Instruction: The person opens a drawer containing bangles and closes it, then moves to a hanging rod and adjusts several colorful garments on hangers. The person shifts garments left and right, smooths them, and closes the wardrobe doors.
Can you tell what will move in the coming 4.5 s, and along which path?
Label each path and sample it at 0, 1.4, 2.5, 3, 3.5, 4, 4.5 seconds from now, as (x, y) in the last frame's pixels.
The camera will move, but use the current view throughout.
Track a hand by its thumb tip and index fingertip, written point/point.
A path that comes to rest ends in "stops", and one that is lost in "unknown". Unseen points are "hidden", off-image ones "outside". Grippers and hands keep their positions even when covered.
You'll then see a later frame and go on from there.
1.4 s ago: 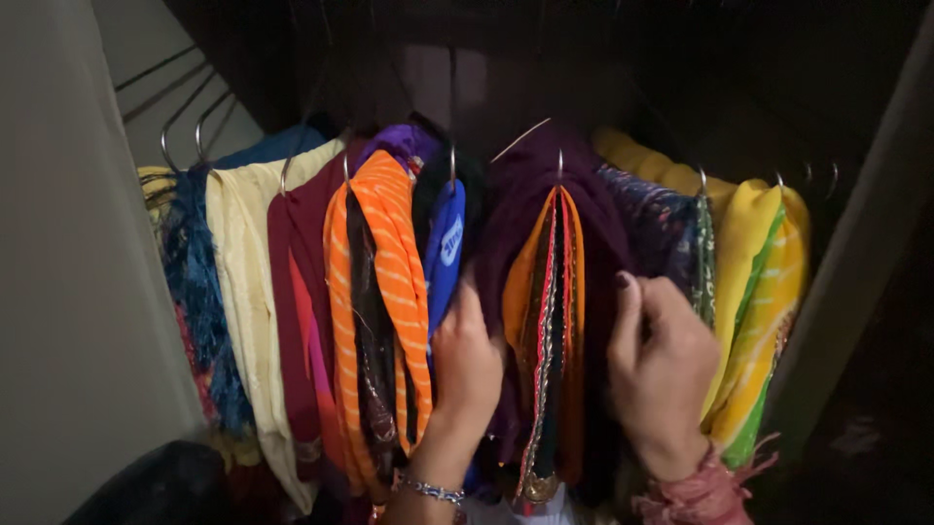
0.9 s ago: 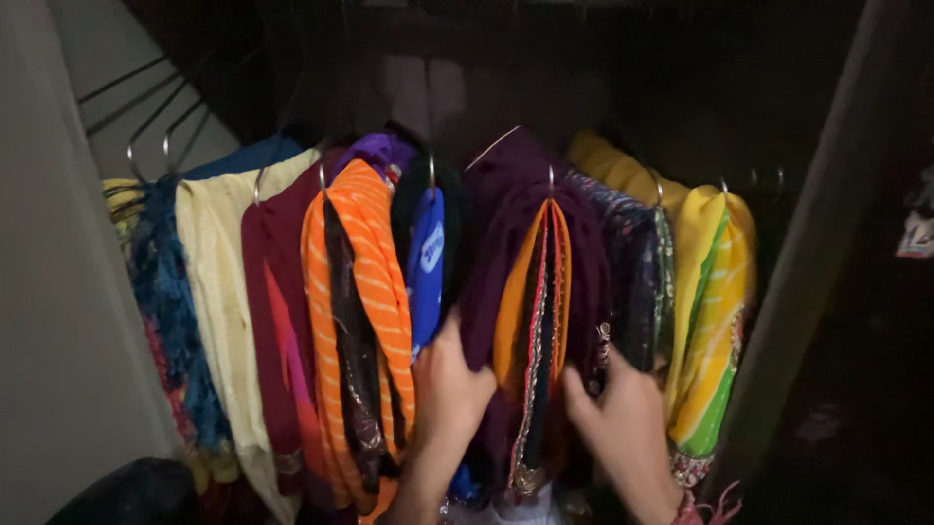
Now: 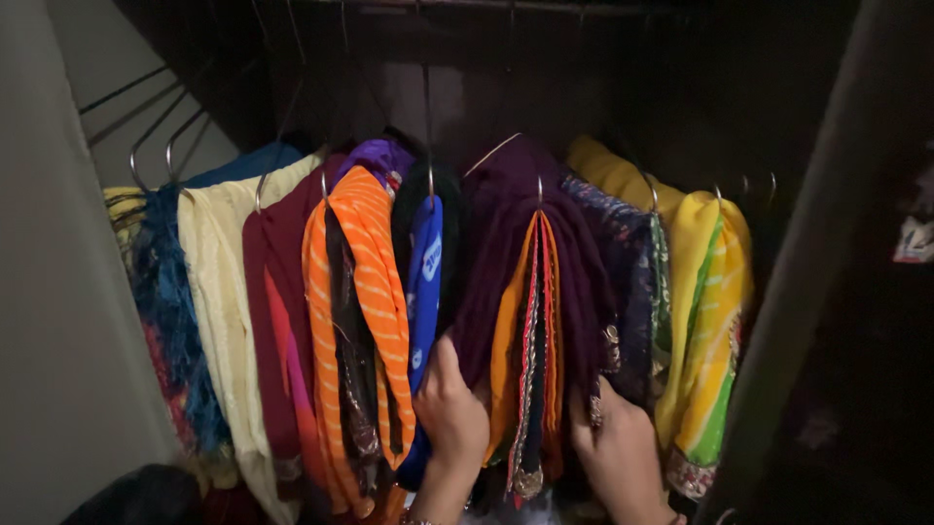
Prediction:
purple garment bundle with orange and red layers on hanger: (531, 321) (568, 305) (526, 274) (553, 268) (549, 267) (548, 283) (547, 294)
left hand: (467, 371)/(445, 333) (526, 135)/(529, 88) (499, 113)/(490, 117) (499, 121)/(481, 123) (493, 102)/(486, 115) (487, 123)/(490, 108) (490, 136)/(479, 143)
right hand: (575, 398)/(578, 379) (677, 158)/(639, 135) (533, 115)/(536, 127) (546, 114)/(542, 116) (562, 182)/(553, 188) (560, 195)/(548, 203) (561, 195)/(547, 205)

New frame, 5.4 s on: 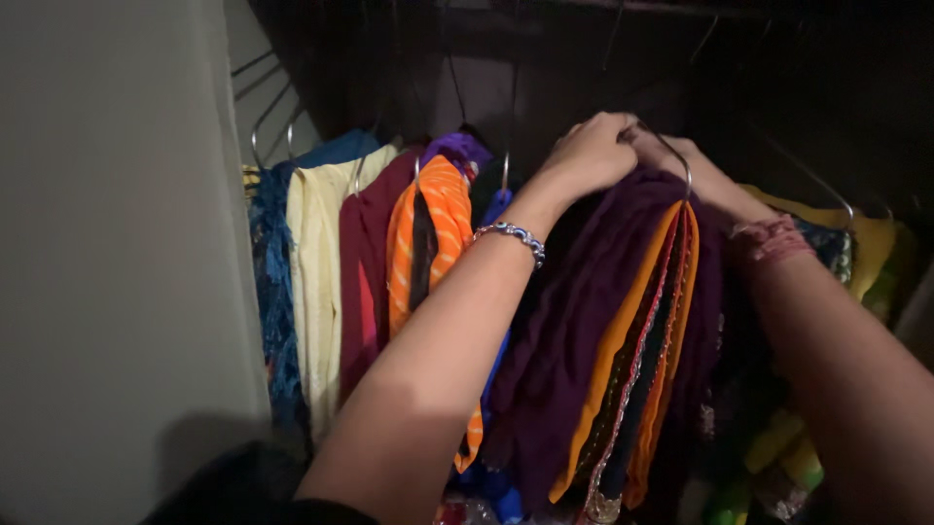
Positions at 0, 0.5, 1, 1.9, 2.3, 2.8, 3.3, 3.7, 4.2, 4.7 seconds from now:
purple garment bundle with orange and red layers on hanger: (620, 335) (623, 345) (621, 335) (624, 314) (614, 313) (614, 340) (601, 341) (599, 352) (605, 357) (603, 367)
left hand: (623, 149)/(635, 130) (605, 177)/(606, 169) (589, 203)/(579, 171) (582, 166)/(563, 175) (613, 151)/(618, 161) (578, 245)/(556, 219) (611, 376)/(546, 308) (565, 403)/(564, 385) (551, 458)/(529, 416) outside/(518, 493)
right hand: (644, 160)/(628, 155) (664, 219)/(651, 214) (632, 191)/(620, 195) (645, 163)/(626, 171) (637, 175)/(611, 181) (654, 265)/(618, 260) (656, 358)/(624, 362) (599, 423)/(609, 394) (588, 511)/(601, 489) (579, 515)/(605, 496)

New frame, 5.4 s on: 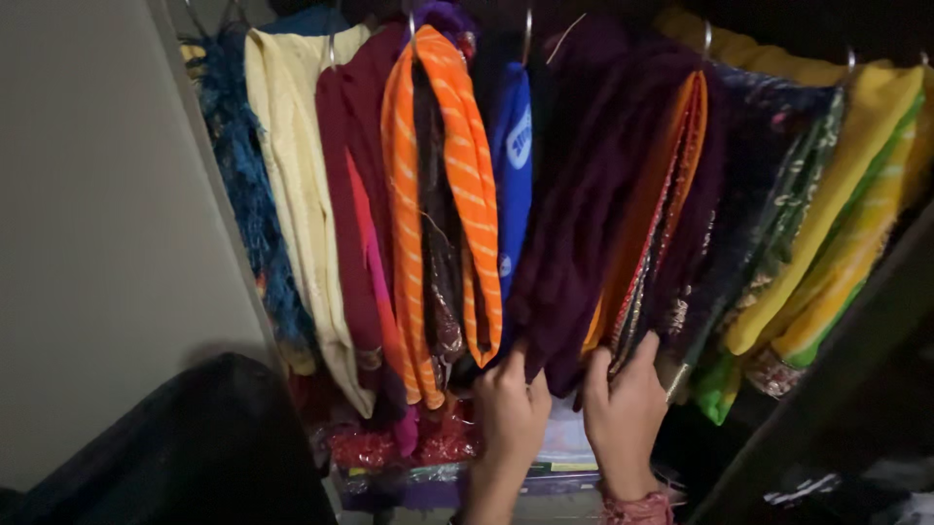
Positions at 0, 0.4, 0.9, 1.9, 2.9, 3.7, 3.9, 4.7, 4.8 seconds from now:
purple garment bundle with orange and red layers on hanger: (620, 204) (616, 210) (642, 210) (710, 213) (750, 207) (714, 211) (728, 213) (707, 212) (705, 210)
left hand: (536, 359)/(531, 335) (541, 365)/(534, 337) (578, 350)/(525, 319) (623, 256)/(576, 219) (721, 193)/(741, 107) (715, 243)/(750, 153) (687, 228)/(737, 149) (636, 216)/(674, 190) (644, 218)/(686, 191)
right hand: (603, 347)/(629, 337) (607, 352)/(648, 329) (628, 366)/(675, 332) (744, 270)/(874, 170) (742, 292)/(775, 237) (726, 284)/(758, 221) (783, 264)/(815, 208) (821, 257)/(843, 236) (793, 261)/(798, 240)

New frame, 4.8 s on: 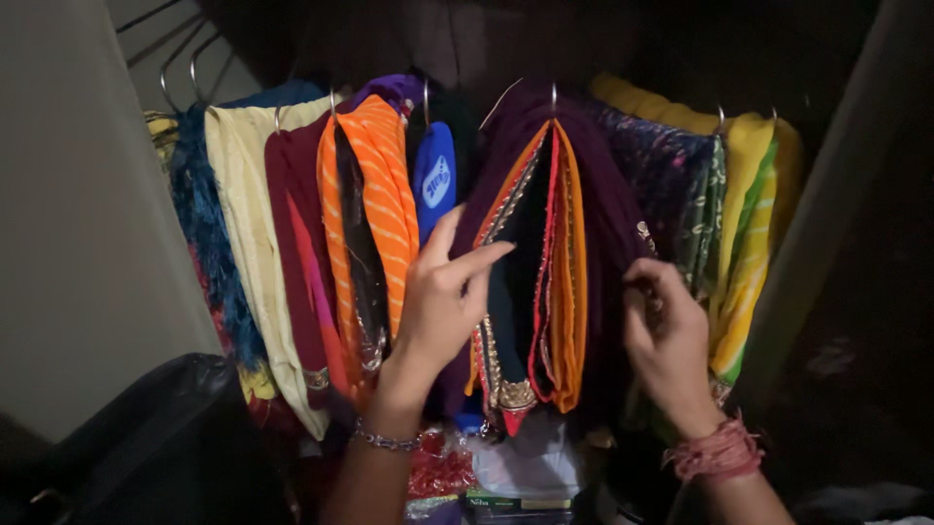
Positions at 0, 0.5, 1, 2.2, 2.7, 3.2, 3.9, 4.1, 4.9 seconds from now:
yellow and green striped garment on hanger: (752, 241) (752, 241) (752, 241) (752, 241) (752, 241) (752, 241) (773, 251) (752, 252) (744, 260)
navy and green patterned garment on hanger: (683, 211) (683, 211) (683, 211) (683, 211) (683, 211) (683, 211) (683, 211) (683, 211) (640, 211)
left hand: (484, 262)/(506, 240) (493, 270)/(520, 235) (494, 263)/(519, 232) (537, 279)/(487, 206) (528, 289)/(483, 229) (595, 314)/(567, 262) (567, 301)/(575, 250) (574, 303)/(579, 256) (619, 285)/(620, 234)
right hand: (631, 294)/(631, 276) (588, 242)/(622, 197) (611, 233)/(638, 189) (543, 304)/(577, 248) (534, 363)/(558, 300) (613, 331)/(642, 275) (670, 338)/(733, 286) (630, 337)/(693, 276) (669, 338)/(713, 287)

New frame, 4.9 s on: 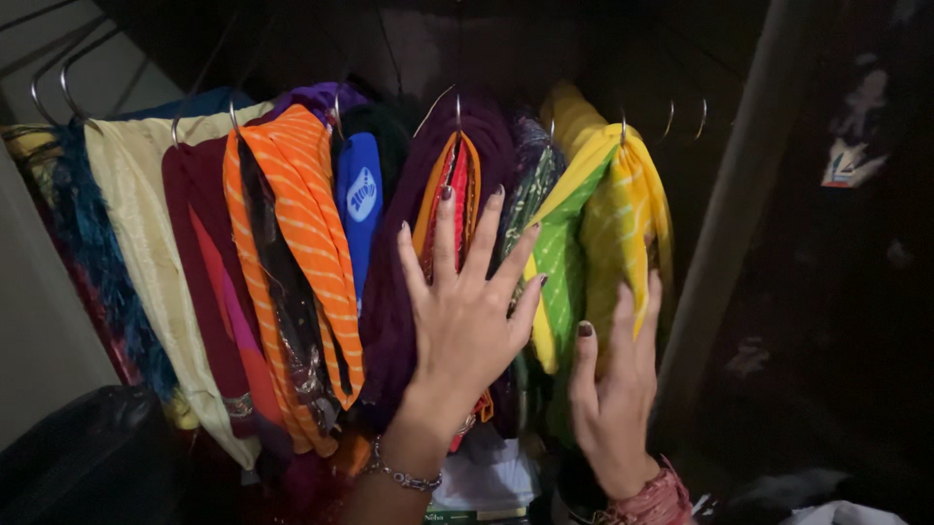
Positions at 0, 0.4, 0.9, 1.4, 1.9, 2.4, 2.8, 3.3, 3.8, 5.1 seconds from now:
yellow and green striped garment on hanger: (606, 248) (615, 232) (609, 237) (613, 229) (604, 249) (592, 254) (593, 237) (609, 240) (610, 246) (617, 242)
navy and green patterned garment on hanger: (528, 204) (538, 202) (535, 223) (552, 198) (537, 299) (526, 312) (544, 186) (537, 202) (539, 203) (548, 215)
left hand: (537, 279)/(534, 228) (531, 289)/(536, 231) (526, 284)/(520, 229) (576, 249)/(551, 230) (609, 126)/(615, 127) (595, 206)/(576, 160) (589, 287)/(566, 273) (556, 261)/(553, 246) (555, 268)/(551, 253) (560, 311)/(557, 293)
right hand: (588, 328)/(625, 276) (560, 285)/(570, 228) (587, 287)/(611, 216) (574, 318)/(590, 251) (625, 238)/(660, 180) (631, 204)/(638, 167) (592, 323)/(614, 272) (620, 291)/(608, 265) (588, 326)/(585, 315) (574, 315)/(601, 297)

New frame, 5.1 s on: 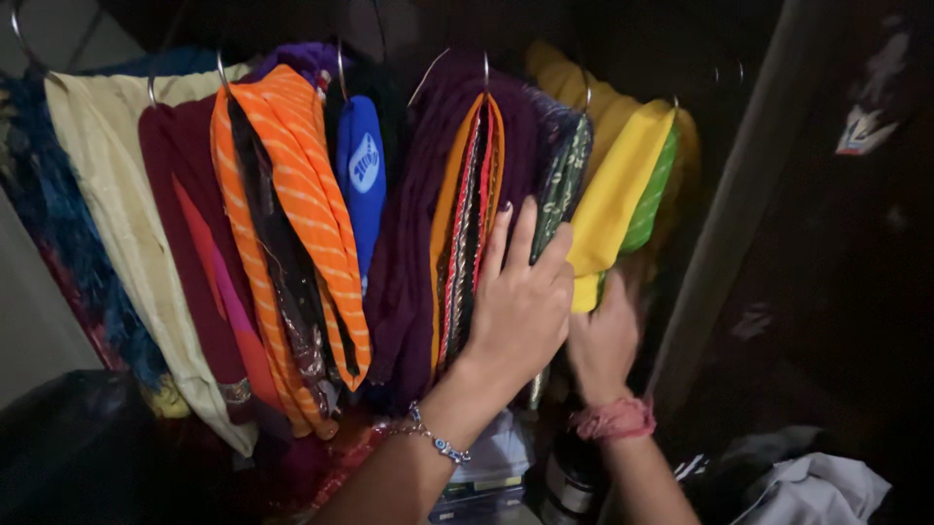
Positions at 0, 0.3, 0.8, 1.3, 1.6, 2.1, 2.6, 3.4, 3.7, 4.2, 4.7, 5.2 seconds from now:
yellow and green striped garment on hanger: (628, 211) (619, 211) (624, 208) (632, 173) (632, 176) (616, 200) (621, 192) (628, 203) (624, 196) (638, 188) (644, 165) (614, 184)
navy and green patterned garment on hanger: (559, 182) (550, 175) (563, 182) (565, 170) (571, 167) (558, 167) (560, 172) (574, 179) (569, 179) (573, 166) (573, 166) (560, 156)
left hand: (563, 285)/(559, 266) (557, 291)/(561, 253) (568, 294)/(577, 254) (603, 287)/(619, 215) (588, 277)/(602, 230) (560, 262)/(620, 219) (579, 285)/(578, 270) (579, 311)/(587, 264) (588, 306)/(585, 274) (609, 295)/(609, 266) (615, 276)/(656, 212) (601, 280)/(595, 238)
right hand: (570, 289)/(595, 270) (567, 310)/(595, 269) (605, 321)/(652, 258) (627, 201)/(681, 156) (628, 196)/(626, 175) (626, 228)/(622, 210) (617, 265)/(614, 252) (606, 303)/(612, 315) (607, 300)/(613, 284) (618, 306)/(642, 268) (699, 212)/(652, 193) (620, 238)/(614, 225)

